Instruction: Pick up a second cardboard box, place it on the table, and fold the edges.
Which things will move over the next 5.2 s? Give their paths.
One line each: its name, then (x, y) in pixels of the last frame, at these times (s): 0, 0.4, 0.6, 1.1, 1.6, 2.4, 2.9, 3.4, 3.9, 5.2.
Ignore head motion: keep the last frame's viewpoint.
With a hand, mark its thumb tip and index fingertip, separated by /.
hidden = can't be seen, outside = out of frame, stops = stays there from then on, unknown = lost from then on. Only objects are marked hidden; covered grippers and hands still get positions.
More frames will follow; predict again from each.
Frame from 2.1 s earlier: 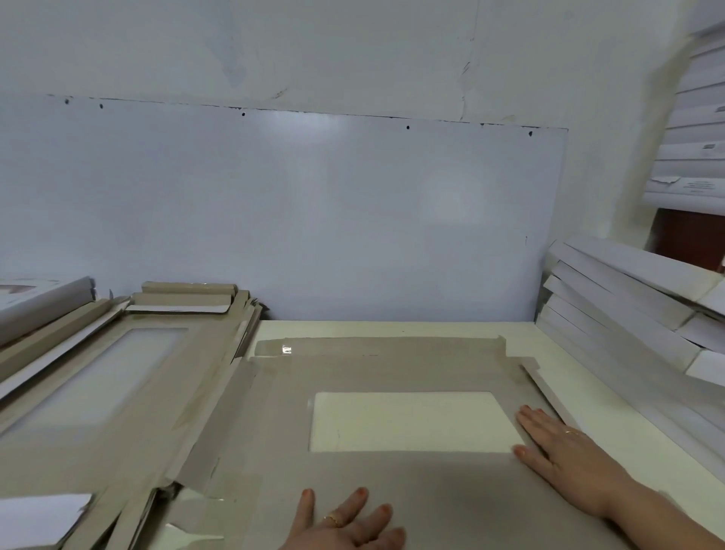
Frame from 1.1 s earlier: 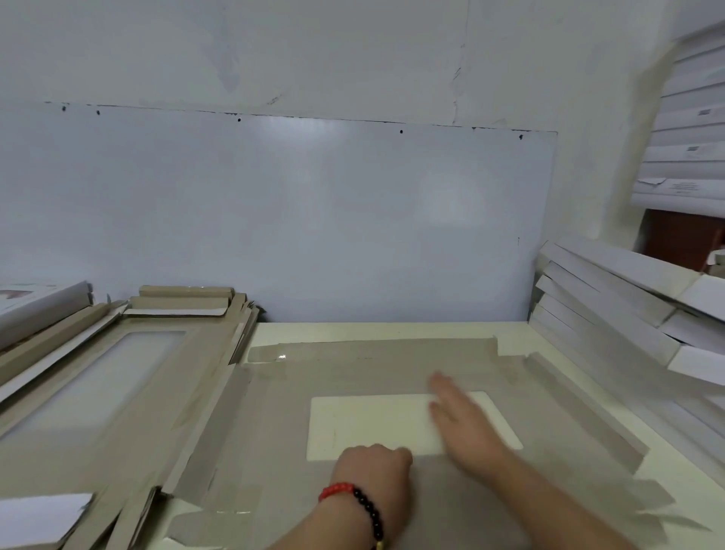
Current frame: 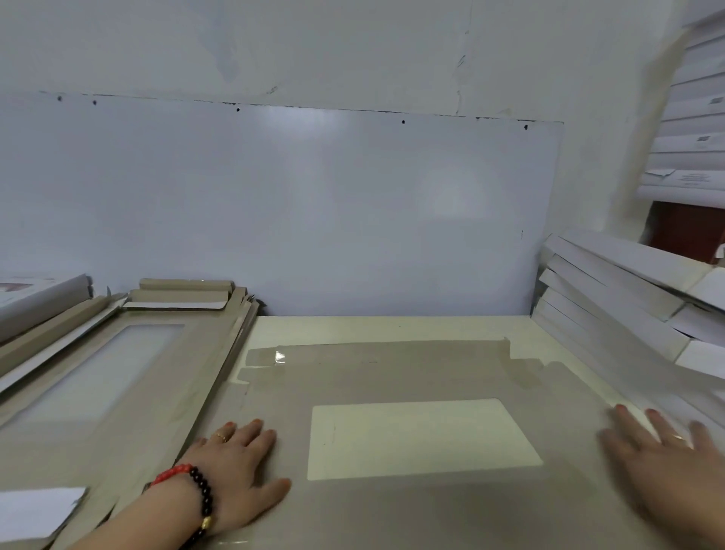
flat cardboard box blank with window: (415, 438) (408, 439) (418, 437) (419, 445) (417, 444) (418, 444) (415, 424) (411, 402) (407, 395) (404, 394)
left hand: (292, 480)/(277, 427) (356, 400)/(355, 369) (392, 405)/(388, 365) (322, 396)/(299, 366) (304, 385)/(288, 361) (291, 377)/(283, 362) unknown
right hand: (620, 459)/(604, 429) (429, 389)/(414, 385) (388, 390)/(374, 362) (540, 384)/(542, 366) (439, 365)/(428, 335) (537, 383)/(543, 357) unknown

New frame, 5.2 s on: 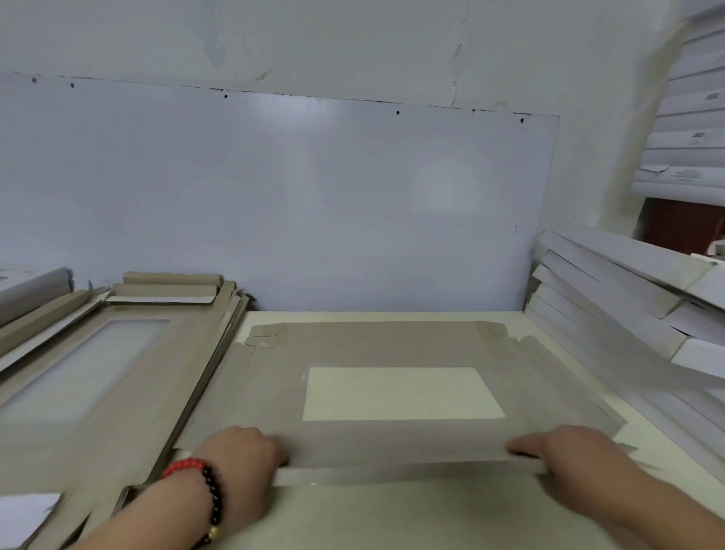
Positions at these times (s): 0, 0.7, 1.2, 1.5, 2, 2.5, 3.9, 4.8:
left hand: (263, 473)/(276, 466) (294, 411)/(288, 405) (368, 429)/(366, 391) (303, 428)/(301, 390) (258, 414)/(250, 385) (365, 462)/(344, 391) (399, 442)/(371, 446) (263, 429)/(248, 421)
right hand: (538, 460)/(498, 436) (481, 400)/(500, 398) (379, 430)/(377, 389) (486, 423)/(488, 387) (563, 410)/(566, 395) (433, 406)/(444, 370) (403, 445)/(438, 462) (562, 430)/(551, 400)

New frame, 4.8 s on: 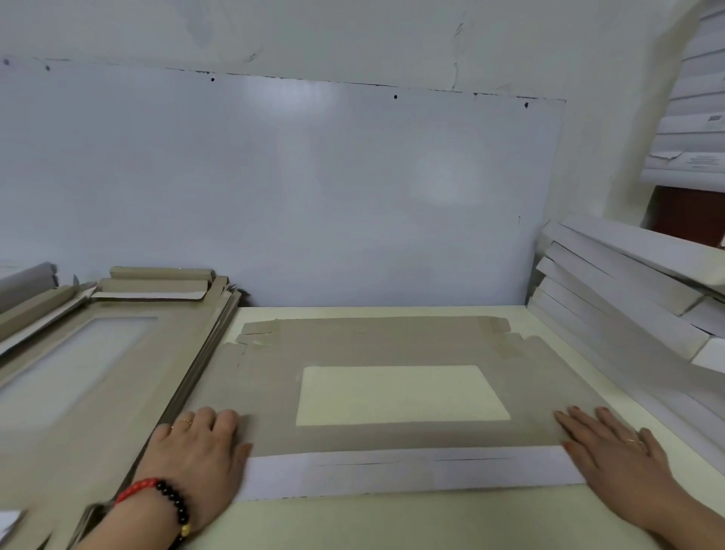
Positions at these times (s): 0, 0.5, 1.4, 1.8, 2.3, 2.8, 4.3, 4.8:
flat cardboard box blank with window: (398, 394) (399, 398) (398, 397) (399, 396) (399, 396) (399, 398) (426, 419) (391, 434)
left hand: (251, 435)/(236, 425) (333, 525)/(323, 522) (357, 447)/(368, 438) (295, 457)/(281, 473) (387, 431)/(379, 424) (287, 422)/(277, 382) (393, 488)/(386, 437) (288, 421)/(309, 408)
right hand: (569, 433)/(557, 401) (484, 476)/(484, 482) (396, 470)/(390, 456) (516, 437)/(504, 429) (396, 416)/(389, 402) (511, 416)/(507, 382) unknown

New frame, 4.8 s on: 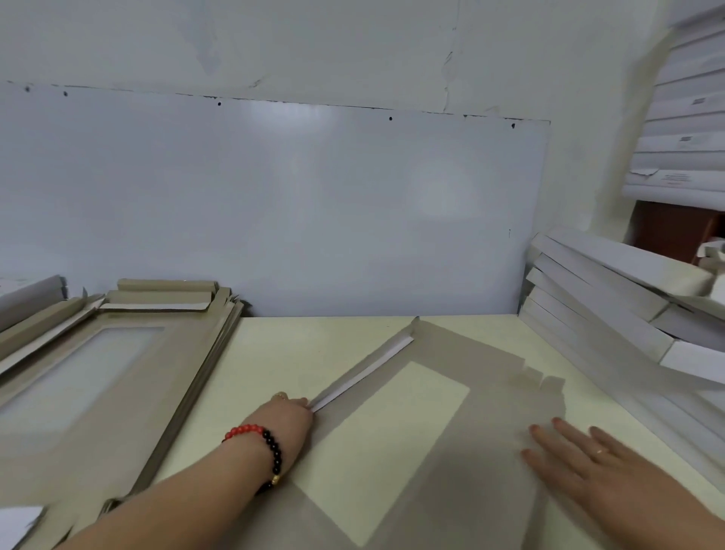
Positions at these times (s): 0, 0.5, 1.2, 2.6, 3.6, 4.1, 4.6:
flat cardboard box blank with window: (387, 437) (422, 422) (395, 426) (396, 422) (401, 421) stops
left hand: (291, 424)/(309, 413) (343, 396)/(362, 363) (312, 497)/(326, 490) (273, 447)/(266, 406) (357, 421)/(344, 428) (379, 516)/(377, 499) (331, 540)/(331, 513)
right hand: (569, 443)/(513, 417) (517, 527)/(460, 473) (456, 495)/(420, 463) (552, 435)/(545, 405) (441, 426)/(440, 402) outside/(448, 545) outside/(487, 549)

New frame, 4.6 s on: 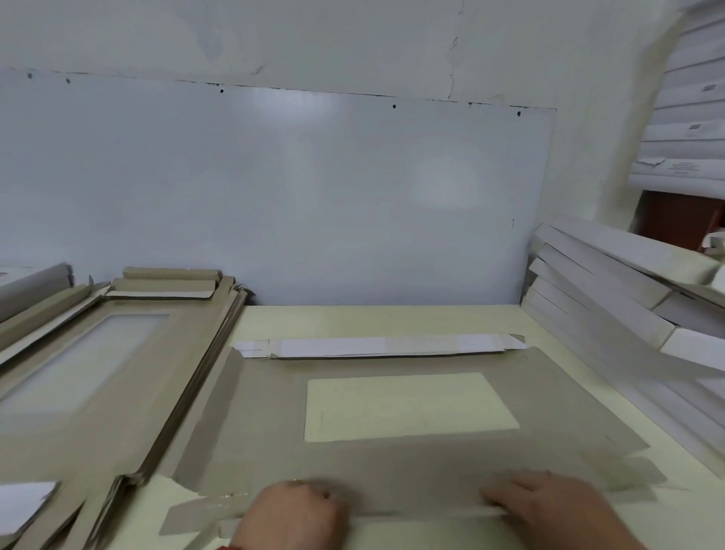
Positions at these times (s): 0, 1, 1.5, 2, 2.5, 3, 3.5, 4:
left hand: (333, 517)/(333, 492) (349, 450)/(336, 406) (294, 434)/(286, 400) (319, 442)/(316, 429) (379, 514)/(374, 468) (349, 445)/(360, 421) (352, 462)/(361, 452) (381, 436)/(371, 410)
right hand: outside/(484, 527) (469, 442)/(467, 402) (557, 435)/(550, 407) (525, 451)/(526, 460) (436, 515)/(451, 507) (440, 454)/(433, 422) (470, 498)/(448, 473) (391, 432)/(390, 401)

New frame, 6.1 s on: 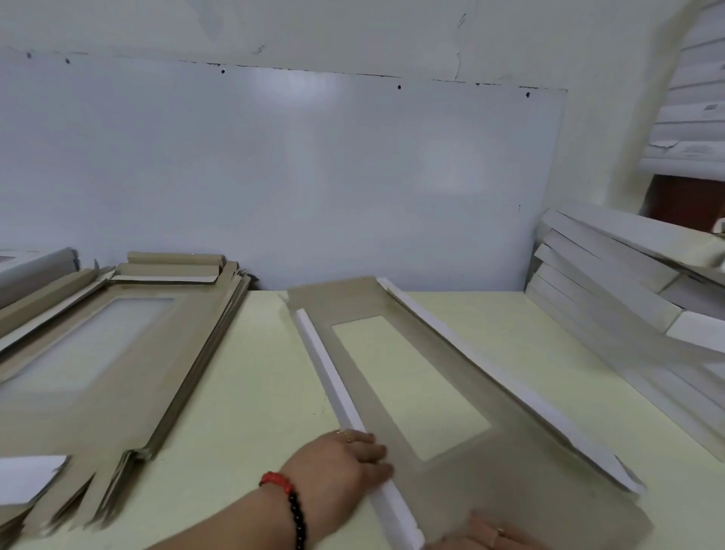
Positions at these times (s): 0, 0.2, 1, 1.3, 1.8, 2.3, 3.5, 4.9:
left hand: (355, 521)/(386, 506) (302, 465)/(347, 461) outside/(398, 549) (358, 538)/(380, 496) (335, 507)/(351, 491) (368, 427)/(362, 375) (381, 470)/(364, 392) (407, 479)/(394, 416)

